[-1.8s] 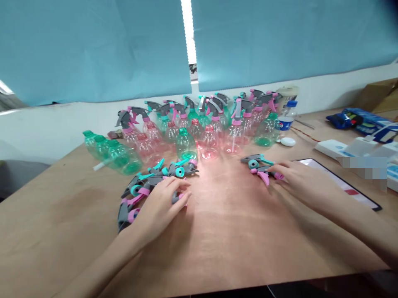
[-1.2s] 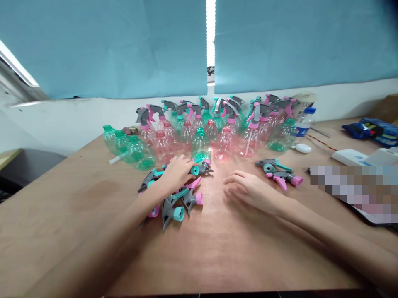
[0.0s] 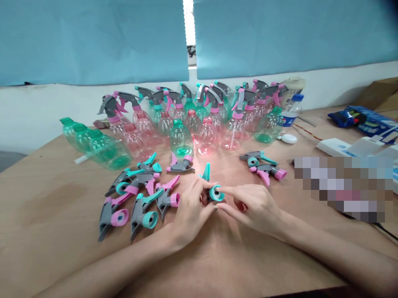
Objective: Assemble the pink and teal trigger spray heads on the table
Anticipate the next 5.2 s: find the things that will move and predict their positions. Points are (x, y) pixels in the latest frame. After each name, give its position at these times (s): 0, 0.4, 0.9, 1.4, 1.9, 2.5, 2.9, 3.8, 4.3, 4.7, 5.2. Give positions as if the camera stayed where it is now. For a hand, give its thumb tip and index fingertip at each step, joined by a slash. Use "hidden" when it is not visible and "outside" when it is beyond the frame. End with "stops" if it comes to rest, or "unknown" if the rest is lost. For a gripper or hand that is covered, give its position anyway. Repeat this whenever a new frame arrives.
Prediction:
teal and gray spray head: (211, 190) (212, 189) (216, 192) (217, 194) (219, 193) (213, 185) (213, 185) (216, 187) (218, 189) stops
small white gasket: (217, 194) (218, 194) (220, 196) (222, 200) (224, 199) (228, 191) (231, 187) (230, 180) (223, 192) stops
left hand: (218, 199)/(216, 194) (211, 199)/(217, 193) (220, 202)/(221, 196) (218, 206)/(224, 199) (220, 207)/(224, 200) (220, 196)/(216, 189) (220, 193)/(217, 188) (221, 196)/(221, 184) (223, 199)/(224, 187) (223, 200)/(224, 188) (222, 200)/(227, 185)
right hand: (221, 206)/(218, 192) (222, 203)/(217, 193) (222, 205)/(220, 196) (226, 199)/(220, 201) (226, 197)/(223, 202) (231, 187)/(231, 190) (228, 189)/(227, 187) (232, 179)/(225, 181) (229, 191)/(219, 186) (234, 191)/(228, 185) (232, 201)/(227, 193)

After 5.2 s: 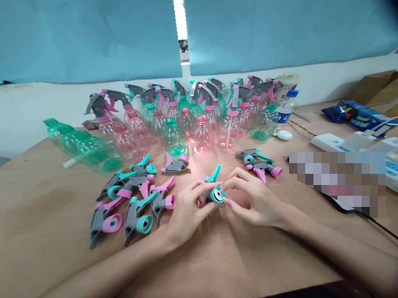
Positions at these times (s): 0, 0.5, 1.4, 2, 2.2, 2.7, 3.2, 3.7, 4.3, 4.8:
teal and gray spray head: (213, 192) (214, 194) (213, 195) (213, 196) (214, 195) (214, 194) (215, 193) (215, 194) (212, 189) (252, 167)
small white gasket: (218, 195) (220, 198) (221, 199) hidden hidden hidden (218, 196) (218, 194) (217, 192) (261, 173)
left hand: (218, 201)/(222, 185) (217, 205)/(224, 191) (216, 205)/(225, 192) (217, 207)/(224, 191) (219, 208)/(226, 190) (214, 204)/(224, 193) (216, 203)/(223, 191) (217, 205)/(225, 191) (217, 201)/(219, 184) (260, 180)/(266, 166)
right hand: (228, 201)/(223, 194) (230, 201)/(223, 195) (227, 202)/(222, 198) (225, 201)/(222, 199) (225, 201)/(222, 199) (221, 202)/(221, 201) (224, 203)/(222, 192) (220, 197)/(225, 196) (237, 169)/(236, 170) (287, 125)/(283, 134)

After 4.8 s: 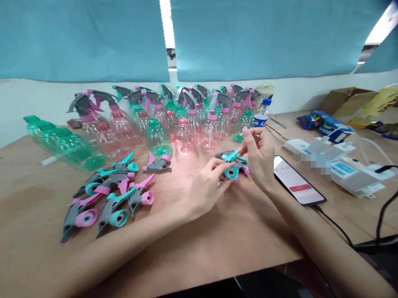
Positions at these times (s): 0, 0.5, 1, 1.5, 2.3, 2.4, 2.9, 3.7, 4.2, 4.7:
teal and gray spray head: (230, 169) (249, 166) (249, 166) (249, 166) (249, 166) (249, 166) (249, 166) (249, 166) (249, 166) (245, 169)
pink and gray spray head: (138, 198) (138, 198) (143, 197) (152, 198) (174, 189) (176, 189) (177, 191) (180, 193) (179, 195) (177, 191)
pink and gray spray head: (244, 169) (244, 169) (244, 169) (244, 169) (244, 169) (244, 169) (244, 169) (244, 169) (244, 169) (242, 178)
small white gasket: (231, 173) (235, 172) (238, 171) (242, 170) (242, 170) (242, 170) (242, 170) (242, 170) (242, 170) hidden
small white gasket: hidden hidden hidden (154, 201) (176, 191) (178, 191) (179, 193) (182, 196) (182, 198) (180, 193)
left hand: (230, 179)/(235, 166) (221, 183)/(227, 185) (152, 190)/(154, 181) (153, 207)/(155, 197) (179, 195)/(181, 185) (179, 195)/(181, 185) (180, 199)/(184, 187) (182, 202)/(187, 188) (185, 203)/(188, 191) (179, 199)/(183, 186)
right hand: (246, 130)/(246, 138) (220, 159)/(221, 165) (207, 173)/(207, 174) (184, 196)/(182, 179) (194, 191)/(189, 191) (190, 196)/(187, 193) (178, 210)/(178, 192) (183, 205)/(179, 199) (186, 202)/(183, 200) (229, 172)/(234, 157)

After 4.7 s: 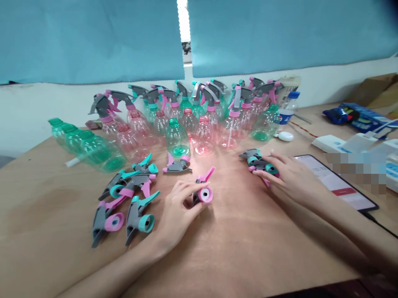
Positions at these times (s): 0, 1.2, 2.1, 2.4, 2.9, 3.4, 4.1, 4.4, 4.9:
pink and gray spray head: (201, 192) (202, 193) (200, 192) (201, 194) (205, 198) (208, 197) (204, 193) (211, 202) (209, 201)
pink and gray spray head: (267, 177) (272, 185) (279, 181) stops
small white gasket: (206, 195) (207, 197) (204, 195) (205, 197) (208, 201) (212, 200) (218, 199) (215, 204) (211, 202)
left hand: (205, 201)/(210, 187) (208, 202)/(212, 189) (209, 201)/(210, 188) (209, 202)/(211, 188) (213, 207)/(217, 196) (211, 207)/(218, 196) (207, 203)/(210, 190) (220, 216)/(217, 200) (217, 211)/(214, 197)
right hand: (257, 172)/(259, 155) (261, 174)/(257, 160) (217, 201)/(207, 196) (215, 202)/(205, 193) (212, 204)/(211, 203) (214, 199)/(216, 206) (224, 199)/(224, 201) (221, 205)/(219, 206) (221, 206)/(220, 205)

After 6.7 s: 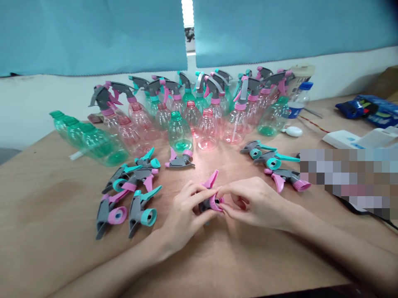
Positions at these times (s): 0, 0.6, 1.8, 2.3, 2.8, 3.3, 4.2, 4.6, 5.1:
pink and gray spray head: (210, 199) (211, 196) (213, 198) (260, 199) (344, 198) (311, 207) (316, 203) stops
pink and gray spray head: (180, 161) (180, 161) (180, 161) (180, 161) (180, 161) (187, 158) (205, 164) (214, 182) (212, 185)
small white gasket: (218, 202) hidden (215, 200) (264, 196) hidden hidden hidden hidden hidden
left hand: (218, 210)/(223, 195) (215, 206)/(223, 190) (213, 207)/(210, 190) (239, 211)/(234, 194) (222, 177)/(218, 171) (188, 158)/(190, 156) (207, 171)/(205, 167) (219, 188)/(218, 181) (216, 193)/(216, 187)
right hand: (224, 203)/(217, 199) (220, 202)/(216, 201) (213, 218)/(215, 191) (260, 204)/(259, 195) (342, 210)/(345, 196) (297, 213)/(298, 201) (276, 177)/(271, 178) (226, 184)/(223, 180) (220, 196)/(219, 185)

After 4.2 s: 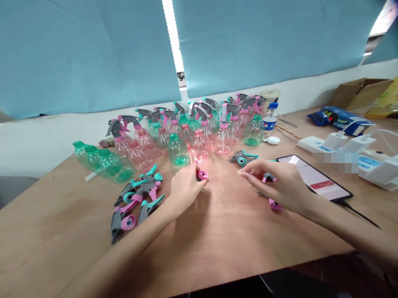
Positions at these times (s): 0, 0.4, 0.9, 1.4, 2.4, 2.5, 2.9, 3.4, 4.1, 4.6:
pink and gray spray head: (200, 174) (206, 186) (205, 189) (206, 189) (211, 189) (212, 189) (211, 189) (213, 190) (209, 185) (204, 181)
small white gasket: hidden (209, 188) (209, 191) (210, 191) hidden hidden hidden hidden (222, 181) (220, 184)
left hand: (202, 179)/(200, 176) (212, 192)/(210, 186) (210, 197)/(209, 192) (212, 196)/(210, 191) (217, 197)/(217, 196) (217, 199)/(218, 196) (217, 200)/(218, 197) (216, 200)/(220, 192) (212, 194)/(213, 187) (211, 189)/(207, 183)
right hand: (246, 176)/(244, 178) (215, 187)/(213, 185) (211, 197)/(211, 189) (213, 197)/(210, 188) (214, 199)/(213, 195) (214, 198)/(215, 196) (215, 196)/(214, 198) (221, 199)/(219, 199) (228, 180)/(225, 185) (221, 188)/(226, 185)

